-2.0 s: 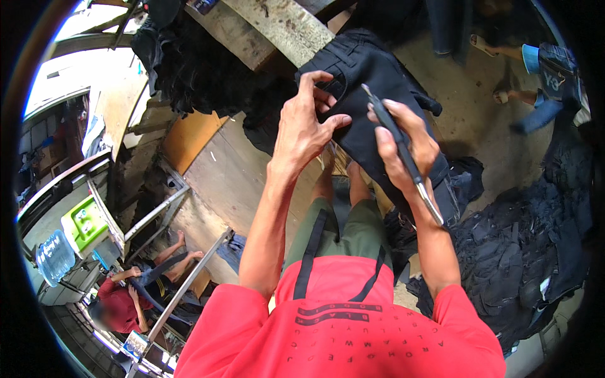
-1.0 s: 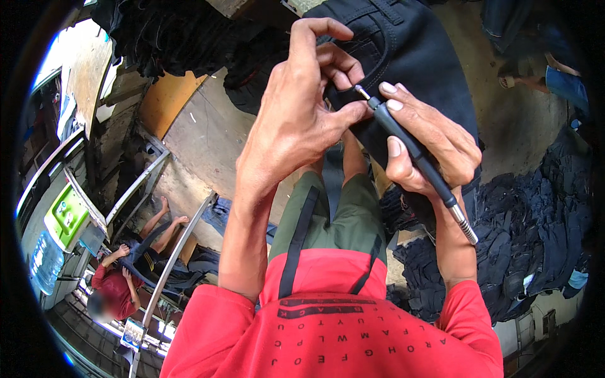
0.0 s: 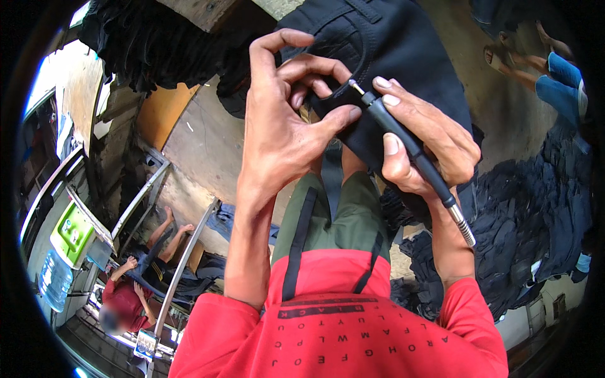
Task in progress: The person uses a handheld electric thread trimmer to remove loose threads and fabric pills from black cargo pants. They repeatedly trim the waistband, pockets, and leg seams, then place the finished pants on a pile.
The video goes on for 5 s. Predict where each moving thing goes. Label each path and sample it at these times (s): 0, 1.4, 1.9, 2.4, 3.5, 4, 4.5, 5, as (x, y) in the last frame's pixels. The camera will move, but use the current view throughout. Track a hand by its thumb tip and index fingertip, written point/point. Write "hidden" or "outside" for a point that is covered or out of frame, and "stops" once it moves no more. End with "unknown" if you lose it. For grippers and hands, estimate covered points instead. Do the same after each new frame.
black pen-shaped electric trimmer: (408, 146) (420, 133) (424, 127) (420, 144) (472, 208) (444, 205) (441, 212) (417, 207)
black short cargo pants: (406, 66) (403, 60) (412, 57) (408, 67) (421, 103) (424, 136) (416, 137) (412, 98)
left hand: (356, 113)/(308, 40) (362, 114)/(302, 38) (358, 119)/(331, 47) (360, 118)/(298, 33) (338, 91)/(241, 13) (365, 65)/(348, 36) (350, 146)/(345, 93) (351, 19)/outside
right hand: (399, 127)/(393, 94) (409, 110)/(406, 73) (409, 107)/(408, 71) (405, 122)/(400, 87) (476, 177)/(479, 157) (435, 180)/(470, 185) (420, 192)/(457, 185) (409, 187)/(430, 172)

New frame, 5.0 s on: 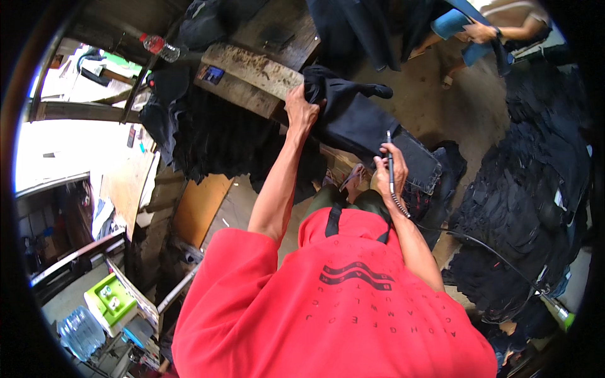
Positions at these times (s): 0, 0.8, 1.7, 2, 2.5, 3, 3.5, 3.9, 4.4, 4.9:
black pen-shaped electric trimmer: (390, 168) (426, 142) (346, 138) (342, 136) (344, 138) (348, 135) (349, 137) (354, 140) (353, 135) (357, 138)
black short cargo pants: (352, 115) (352, 124) (333, 108) (328, 107) (328, 108) (329, 110) stops
left hand: (324, 101)/(308, 89) (319, 115)/(298, 121) (319, 113)/(299, 107) stops
right hand: (381, 161)/(384, 146) (402, 132)/(407, 122) (335, 132)/(330, 123) (333, 132)/(327, 122) (338, 134)/(331, 124) (341, 132)/(335, 123) (343, 133)/(336, 123) (347, 136)/(340, 126) (346, 131)/(340, 121) (350, 135)/(343, 124)

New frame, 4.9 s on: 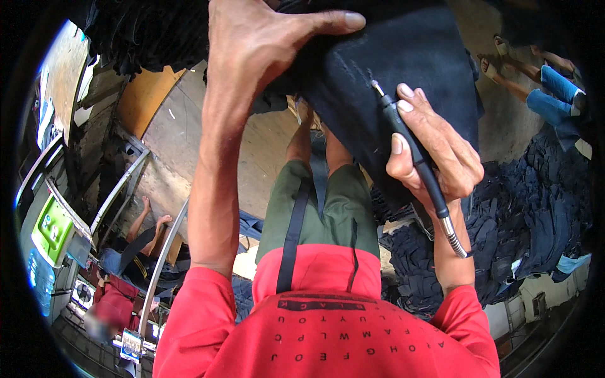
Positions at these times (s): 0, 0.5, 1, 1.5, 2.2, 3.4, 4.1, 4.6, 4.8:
black pen-shaped electric trimmer: (416, 152) (428, 165) (449, 183) (469, 161) (435, 174) (431, 162) (444, 170) (432, 149) (434, 152)
black short cargo pants: (392, 59) (401, 75) (398, 63) (430, 70) (430, 70) hidden (405, 68) (399, 65) (396, 64)
left hand: (362, 22)/outside (355, 12)/outside outside (383, 130)/(393, 105) outside unknown
right hand: (401, 126)/(405, 100) (427, 146)/(433, 119) (442, 155)/(445, 133) (462, 141)/(467, 117) (422, 151)/(428, 132) (418, 139)/(419, 116) (433, 150)/(437, 126) (418, 122)/(422, 98) (418, 126)/(422, 103)

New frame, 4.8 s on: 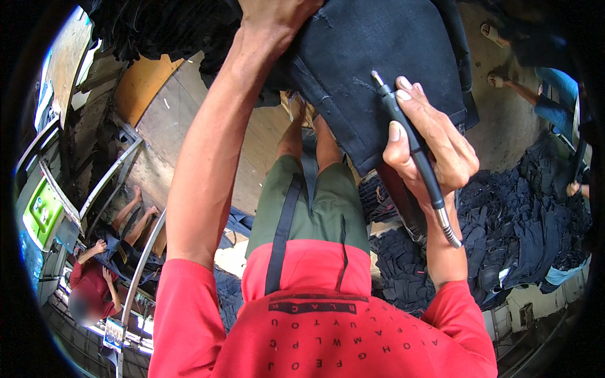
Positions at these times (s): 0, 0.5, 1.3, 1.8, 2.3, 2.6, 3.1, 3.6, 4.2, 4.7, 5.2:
black pen-shaped electric trimmer: (413, 144) (413, 154) (409, 169) (454, 179) (450, 192) (438, 197) (403, 208) (406, 204) (414, 201) (442, 195) (405, 204)
black short cargo pants: (373, 52) (375, 54) (382, 51) (386, 50) (368, 55) (360, 56) (360, 66) (361, 75) (358, 77) (364, 72) (356, 74)
right hand: (398, 118)/(401, 92) (399, 132)/(405, 107) (396, 148)/(402, 122) (441, 160)/(448, 131) (443, 164)/(452, 142) (429, 175)/(438, 154) (398, 191)/(400, 174) (399, 188)/(404, 171) (413, 184)/(418, 163) (434, 177)/(444, 157) (398, 190)/(400, 172)

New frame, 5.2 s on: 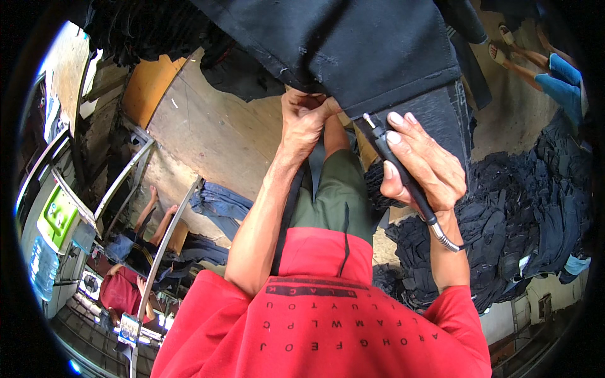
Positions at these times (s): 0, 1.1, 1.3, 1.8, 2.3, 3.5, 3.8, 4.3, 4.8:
black pen-shaped electric trimmer: (401, 170) (422, 162) (424, 161) (431, 159) (439, 154) (430, 159) (422, 165) (412, 167) (427, 160)
left hand: (342, 102)/(336, 92) (336, 100)/(333, 92) (338, 101)/(334, 91) (334, 99)/(328, 91) (329, 101)/(322, 95) (336, 98)/(329, 100) (336, 99)/(332, 99) (335, 98)/(329, 97) (332, 97)/(329, 92)
right hand: (393, 155)/(390, 132) (413, 146)/(420, 118) (416, 143)/(423, 118) (425, 140)/(434, 113) (433, 135)/(445, 110) (428, 144)/(434, 116) (419, 148)/(422, 121) (402, 151)/(404, 128) (420, 143)/(427, 117)

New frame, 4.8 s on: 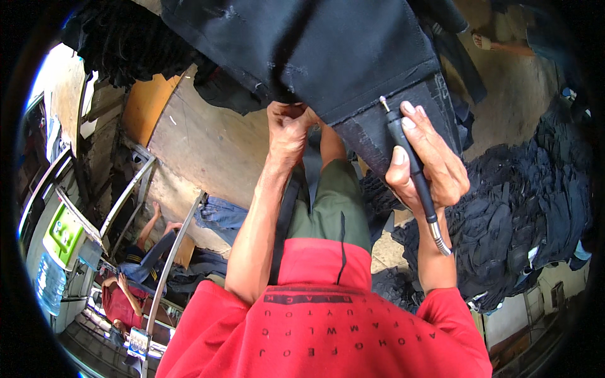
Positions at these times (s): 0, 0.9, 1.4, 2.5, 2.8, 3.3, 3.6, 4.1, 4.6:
black pen-shaped electric trimmer: (412, 161) (424, 112) (461, 175) (382, 277) (377, 280) (390, 265) (410, 204) (415, 233) (419, 246)
black short cargo pants: (312, 49) (310, 17) (385, 90) (246, 130) (230, 106) (240, 85) stops
black pants with red tag: hidden hidden (415, 169) (415, 169) (415, 169) (415, 169) (415, 169) (425, 177) (424, 168)
left hand: (316, 105)/(313, 100) outside outside (276, 167)/(276, 157) (208, 100)/(204, 85) (264, 156)/(260, 130) (300, 187)/(309, 169) (451, 219)/(480, 192) (452, 136)/(470, 165)
right hand: (403, 144)/(408, 116) (419, 66)/(446, 56) (468, 161)/(485, 161) (378, 252)/(394, 251) (371, 255)/(384, 252) (403, 244)/(406, 236) (416, 184)/(433, 191) (429, 208)/(435, 215) (417, 225)/(444, 233)

